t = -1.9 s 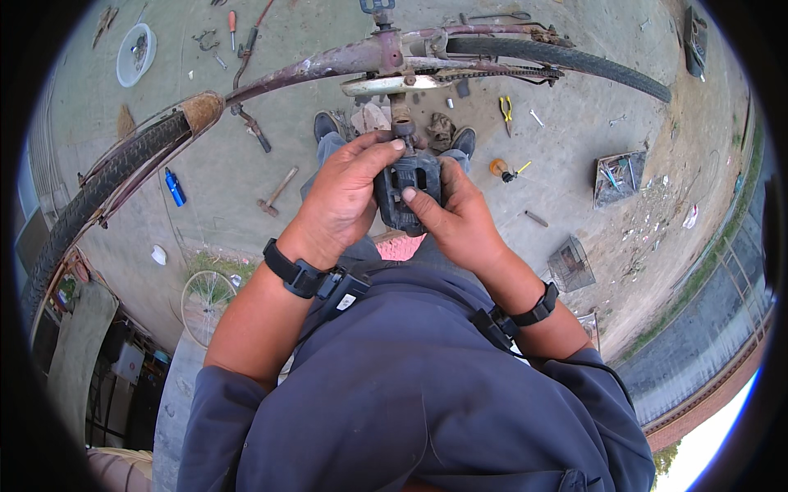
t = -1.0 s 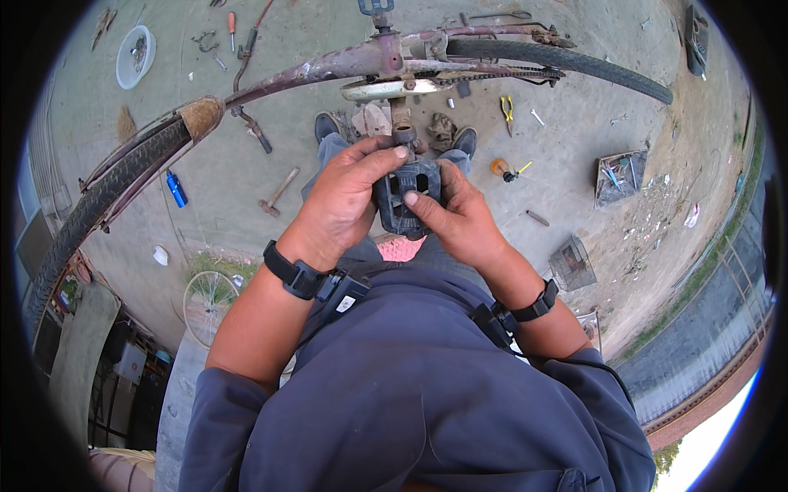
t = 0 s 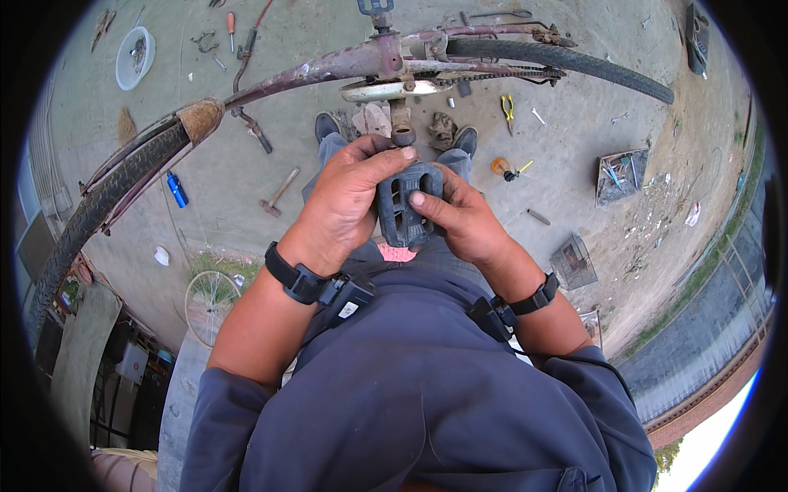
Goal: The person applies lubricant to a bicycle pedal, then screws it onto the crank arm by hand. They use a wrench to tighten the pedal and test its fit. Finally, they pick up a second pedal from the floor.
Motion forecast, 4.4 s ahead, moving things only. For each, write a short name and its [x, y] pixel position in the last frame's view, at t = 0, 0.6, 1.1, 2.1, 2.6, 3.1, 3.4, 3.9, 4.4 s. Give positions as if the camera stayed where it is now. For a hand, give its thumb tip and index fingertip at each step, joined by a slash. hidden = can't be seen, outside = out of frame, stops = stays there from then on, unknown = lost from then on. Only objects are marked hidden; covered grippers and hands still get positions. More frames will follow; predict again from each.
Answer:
right hand: [416, 193]/[402, 163] [421, 193]/[399, 174] [392, 229]/[422, 167] [439, 200]/[400, 178] [431, 198]/[401, 187] [427, 191]/[396, 183] [423, 192]/[396, 182] [418, 195]/[398, 181] [416, 196]/[402, 182]

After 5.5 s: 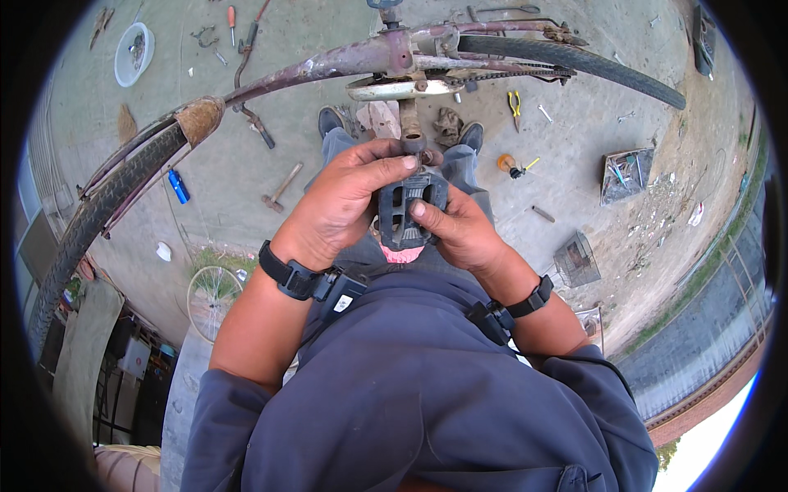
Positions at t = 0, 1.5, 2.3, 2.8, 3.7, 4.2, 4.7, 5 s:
black bicycle pedal: [411, 209] [419, 206] [419, 206] [421, 207] [418, 207] [426, 199] stops
right hand: [416, 203]/[397, 185] [425, 197]/[406, 184] [426, 198]/[405, 188] [435, 197]/[408, 189] [439, 191]/[404, 186] [407, 233]/[424, 178] [414, 226]/[413, 188] [414, 225]/[416, 195]

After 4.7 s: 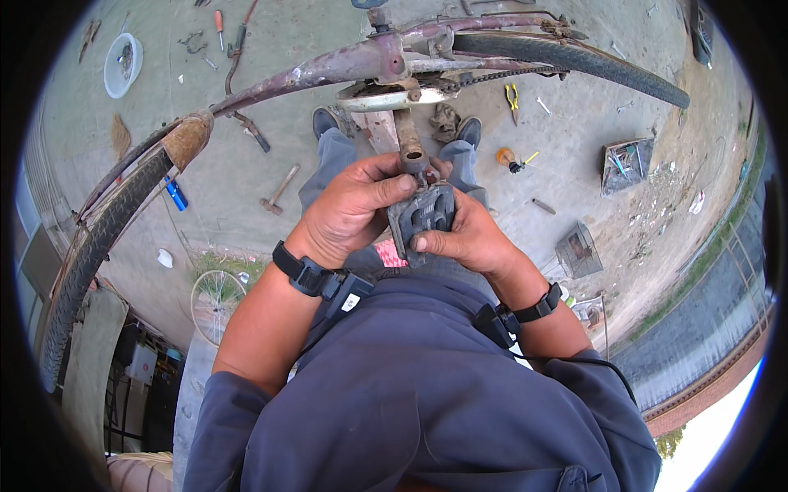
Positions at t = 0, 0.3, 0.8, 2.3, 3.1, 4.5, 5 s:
dirty brown rag: [445, 121] [445, 121] [445, 121] hidden [446, 120] [418, 164] [412, 141]
left hand: [410, 179]/[433, 170] [417, 180]/[434, 168] [414, 174]/[428, 166] [358, 191]/[366, 195] [389, 142]/[393, 145] [418, 167]/[418, 161] [384, 158]/[383, 154]
right hand: [412, 241]/[410, 200] [412, 241]/[414, 206] [409, 235]/[413, 198] [477, 193]/[478, 185] [435, 143]/[443, 131] [426, 168]/[420, 158] [423, 142]/[423, 133]

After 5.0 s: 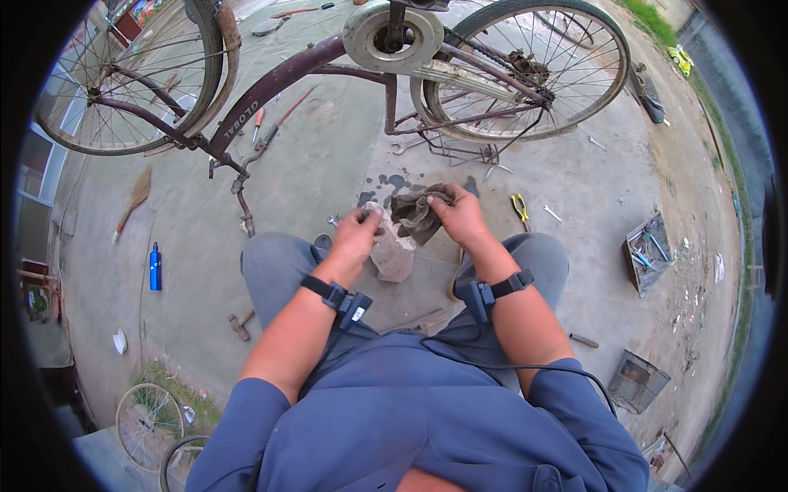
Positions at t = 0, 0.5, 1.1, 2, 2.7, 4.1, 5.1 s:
dirty brown rag: [416, 213] [432, 220] hidden hidden hidden hidden [414, 216]
open-ended steel wrench: hidden [343, 233] [343, 233] [353, 235] [313, 224] [530, 141] outside
left hand: [380, 207]/[379, 215] [260, 150]/[267, 151] [217, 201]/[224, 198] unknown
right hand: [428, 201]/[427, 194] [438, 217]/[436, 209] [367, 208]/[364, 202] [355, 229]/[357, 226] [323, 224]/[319, 216] [543, 141]/[525, 135] outside

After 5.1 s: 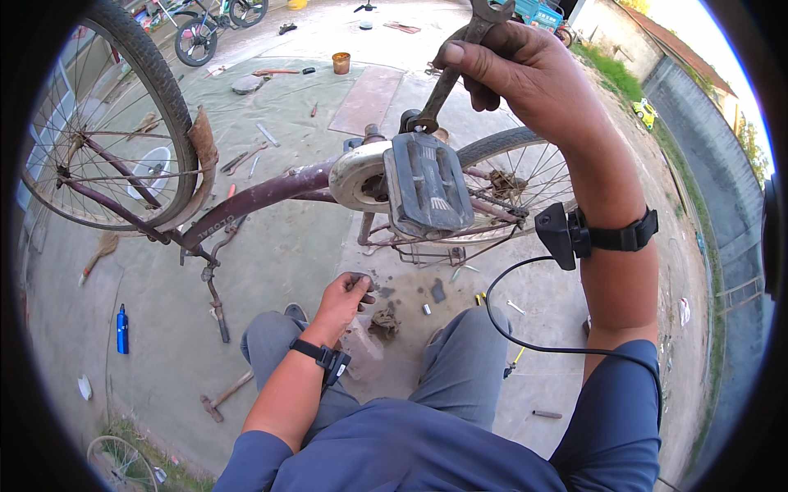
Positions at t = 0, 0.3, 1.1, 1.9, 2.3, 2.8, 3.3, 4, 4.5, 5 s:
open-ended steel wrench: [453, 68] [467, 71] [483, 118] [453, 204] [397, 213] [340, 137] [457, 91] [395, 173] [351, 170] [425, 77]
left hand: [366, 278]/[368, 283] [368, 273]/[370, 277] [366, 269]/[369, 272] [373, 273]/[377, 271] [375, 236]/[392, 232] [295, 141]/[297, 144] [457, 56]/[445, 32] [397, 231]/[391, 219] [323, 207]/[333, 205] [402, 36]/[393, 43]
right hand: [446, 55]/[450, 66] [462, 57]/[463, 74] [512, 99]/[493, 109] [477, 195]/[458, 180] [399, 220]/[398, 201] [480, 167]/[476, 151] [475, 19]/outside [468, 199]/[460, 191] [363, 239]/[361, 225] [498, 100]/[495, 51]

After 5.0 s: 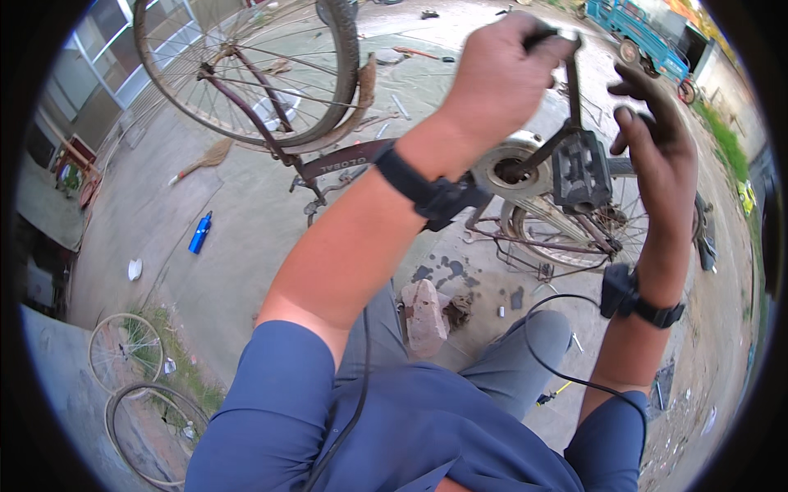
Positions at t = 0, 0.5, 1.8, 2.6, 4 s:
black bicycle pedal: [580, 171] [580, 171] [580, 171] [580, 171] [603, 188]
open-ended steel wrench: [574, 84] [625, 114] [518, 134] [625, 146] hidden
left hand: [562, 48]/[553, 51] [601, 94]/[591, 81] [473, 133]/[475, 132] [581, 83]/[575, 84] [593, 182]/[604, 187]
right hand: [622, 115]/[624, 79] [668, 100]/[662, 82] [506, 233]/[504, 211] [650, 125]/[654, 96] [534, 201]/[532, 185]

